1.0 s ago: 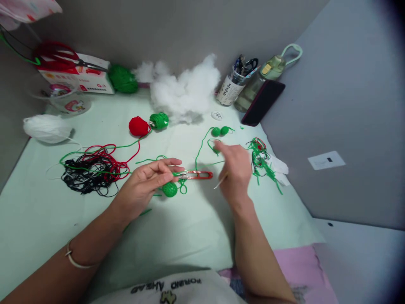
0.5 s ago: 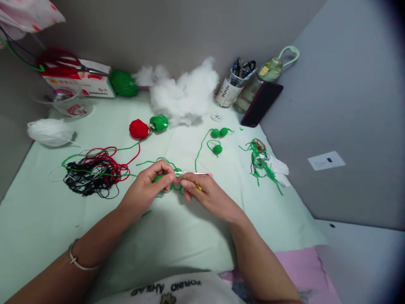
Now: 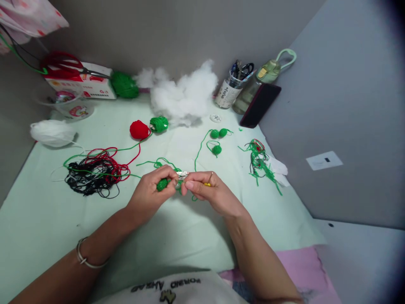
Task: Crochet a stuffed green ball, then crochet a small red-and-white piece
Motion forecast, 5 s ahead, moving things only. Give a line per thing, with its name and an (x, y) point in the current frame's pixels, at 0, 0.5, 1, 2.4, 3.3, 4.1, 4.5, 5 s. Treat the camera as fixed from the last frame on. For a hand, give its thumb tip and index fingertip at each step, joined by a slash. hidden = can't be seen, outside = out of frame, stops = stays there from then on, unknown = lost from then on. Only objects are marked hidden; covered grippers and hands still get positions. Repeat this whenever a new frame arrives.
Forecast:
green crocheted ball: (162, 184) (180, 187) (190, 197) (180, 189) (173, 187) (179, 178) (198, 164) (170, 203)
yellow-handled crochet hook: (208, 184) (225, 172) (222, 176) (217, 183) (218, 179) (227, 172) (220, 180) (240, 170)
left hand: (178, 182)/(176, 186) (182, 181)/(191, 179) (193, 189)/(200, 196) (184, 187)/(188, 188) (181, 186)/(184, 185) (179, 182)/(178, 172) (184, 187)/(184, 170) (182, 183)/(182, 188)
right hand: (184, 181)/(184, 195) (204, 164)/(198, 176) (201, 169)/(195, 183) (195, 177)/(189, 191) (196, 172)/(192, 186) (208, 160)/(202, 169) (197, 174)/(193, 180) (219, 160)/(211, 166)

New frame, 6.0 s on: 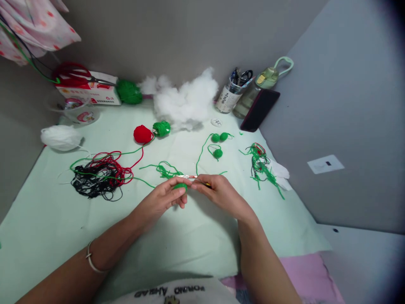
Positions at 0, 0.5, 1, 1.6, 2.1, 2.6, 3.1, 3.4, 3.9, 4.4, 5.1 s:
green crocheted ball: (180, 187) (177, 187) (181, 189) (174, 185) (181, 184) (239, 143) (222, 150) stops
yellow-handled crochet hook: (208, 186) (207, 192) (218, 185) (221, 177) (241, 184) (266, 154) (200, 182) (216, 181) (190, 176) (166, 164) (166, 163)
red thread snips: (194, 178) (194, 178) (194, 178) (194, 178) (194, 178) (194, 178) (190, 181) (202, 180) (207, 210) stops
loose red yarn: (113, 169) (113, 169) (113, 169) (113, 169) (113, 169) (113, 169) (113, 169) (113, 169) (122, 167) (154, 161) (129, 155)
left hand: (187, 187)/(190, 185) (183, 185)/(187, 187) (185, 185)/(191, 185) (180, 179)/(185, 187) (180, 180)/(189, 182) (188, 192)/(195, 194) (195, 229)/(200, 223) (171, 214)/(183, 202) (138, 163)/(133, 166) (156, 175)/(156, 179) (126, 156)/(147, 160)
right hand: (191, 186)/(193, 194) (188, 193)/(183, 202) (196, 183)/(189, 186) (206, 174)/(200, 182) (247, 154)/(239, 156) (244, 146)/(236, 146) (195, 186)/(189, 178) (203, 180)/(204, 186) (178, 178)/(175, 182) (144, 151)/(153, 160) (140, 164)/(141, 162)

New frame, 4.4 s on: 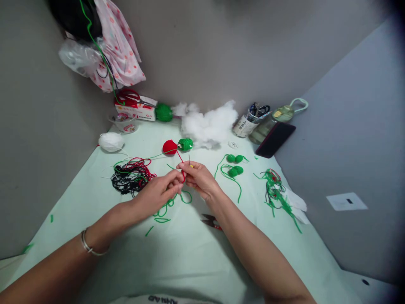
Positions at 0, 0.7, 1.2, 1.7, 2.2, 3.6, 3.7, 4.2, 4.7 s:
yellow-handled crochet hook: (192, 175) (196, 174) (244, 156) (180, 192) (222, 162) (230, 199) (223, 201) (231, 189) (244, 180)
loose red yarn: (182, 171) (169, 163) (191, 163) (180, 171) (181, 170) (207, 177) (205, 179) (210, 190) (210, 185)
tangle of black yarn: (130, 179) (130, 179) (141, 197) (143, 202) (132, 197) (94, 163) (97, 162) stops
loose green yarn: (169, 201) (169, 201) (169, 201) (169, 201) (169, 201) (128, 157) (125, 160) stops
left hand: (182, 183)/(181, 186) (172, 163)/(183, 169) (162, 182)/(158, 192) (167, 189)/(163, 203) (150, 182)/(150, 192) (149, 171)/(148, 170) (170, 184)/(172, 168) (203, 197)/(203, 188) (202, 191)/(204, 201)
right hand: (178, 162)/(181, 170) (178, 172)/(175, 170) (241, 139)/(236, 144) (161, 205)/(156, 183) (206, 161)/(205, 152) (212, 197)/(208, 208) (204, 202)/(201, 213) (214, 186)/(212, 195) (234, 171)/(228, 169)

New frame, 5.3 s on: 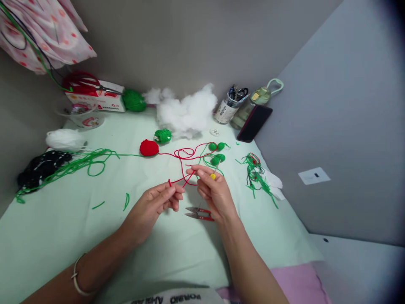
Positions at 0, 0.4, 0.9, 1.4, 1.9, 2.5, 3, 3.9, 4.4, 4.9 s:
yellow-handled crochet hook: (213, 177) (216, 177) (191, 195) (195, 188) (196, 186) (196, 187) (199, 186) (197, 189) (204, 183) (195, 191)
loose red yarn: (185, 177) (185, 179) (181, 181) (179, 184) (180, 185) (179, 180) (179, 182) (176, 180) (179, 179) (176, 183)
left hand: (177, 185)/(182, 192) (171, 179)/(175, 186) (177, 168)/(181, 166) (176, 189)/(180, 193) (175, 188)/(178, 193) (143, 183)/(144, 180) (178, 189)/(176, 187) (174, 182)/(172, 184) (174, 183)/(173, 186) (180, 189)/(172, 191)
right hand: (196, 170)/(191, 168) (201, 173)/(198, 173) (172, 199)/(174, 205) (179, 185)/(178, 196) (179, 183)/(180, 189) (175, 188)/(180, 188) (176, 185)/(182, 187) (174, 189)/(179, 191) (186, 179)/(190, 182) (172, 195)/(174, 195)

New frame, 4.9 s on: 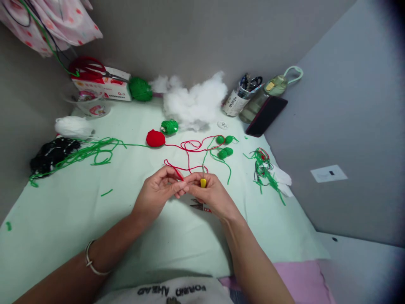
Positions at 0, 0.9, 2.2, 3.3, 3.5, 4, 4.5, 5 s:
yellow-handled crochet hook: (203, 182) (209, 177) (216, 180) (218, 194) (205, 218) (201, 215) (216, 172) (224, 178)
loose red yarn: (184, 174) (189, 174) (186, 171) (185, 172) (184, 174) (183, 175) (186, 179) (192, 179)
left hand: (188, 180)/(180, 182) (187, 180)/(186, 180) (182, 174)/(178, 178) (183, 175)/(181, 182) (182, 175)/(179, 182) (183, 178)/(181, 186) (188, 181)/(186, 187) (180, 176)/(176, 192)
right hand: (181, 186)/(181, 186) (188, 175)/(192, 176) (200, 176)/(196, 176) (202, 190)/(191, 186) (191, 199)/(179, 189) (190, 195)/(177, 184) (209, 170)/(199, 177) (208, 175)/(200, 178)

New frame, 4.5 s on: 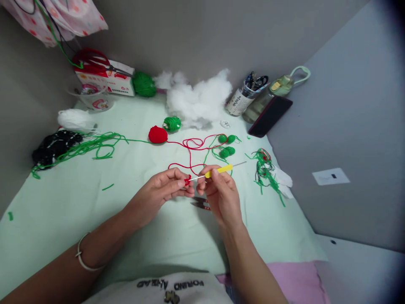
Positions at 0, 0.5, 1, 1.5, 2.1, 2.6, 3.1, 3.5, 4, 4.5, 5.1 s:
yellow-handled crochet hook: (218, 171) (227, 176) (234, 182) (235, 188) (233, 181) (230, 183) (244, 177) (240, 182) (216, 214) (236, 184) (244, 177)
loose red yarn: (189, 177) (195, 176) (197, 177) (196, 173) (196, 175) (198, 175) (195, 171) (198, 176) stops
left hand: (191, 179)/(188, 185) (182, 173)/(178, 189) (175, 147)/(189, 183) (202, 178)/(201, 156) (202, 178)/(203, 156) (205, 176)/(203, 159) (198, 174)/(201, 158) (204, 179)/(208, 170) (202, 176)/(205, 168) (202, 176)/(203, 165) (198, 173)/(201, 165)
right hand: (212, 168)/(201, 174) (211, 173)/(202, 175) (216, 179)/(207, 182) (214, 180)/(205, 179) (214, 176)/(208, 174) (209, 176)/(201, 175) (225, 173)/(215, 171) (218, 177)/(210, 174) (203, 190)/(193, 182) (214, 179)/(204, 177) (228, 173)/(219, 175)

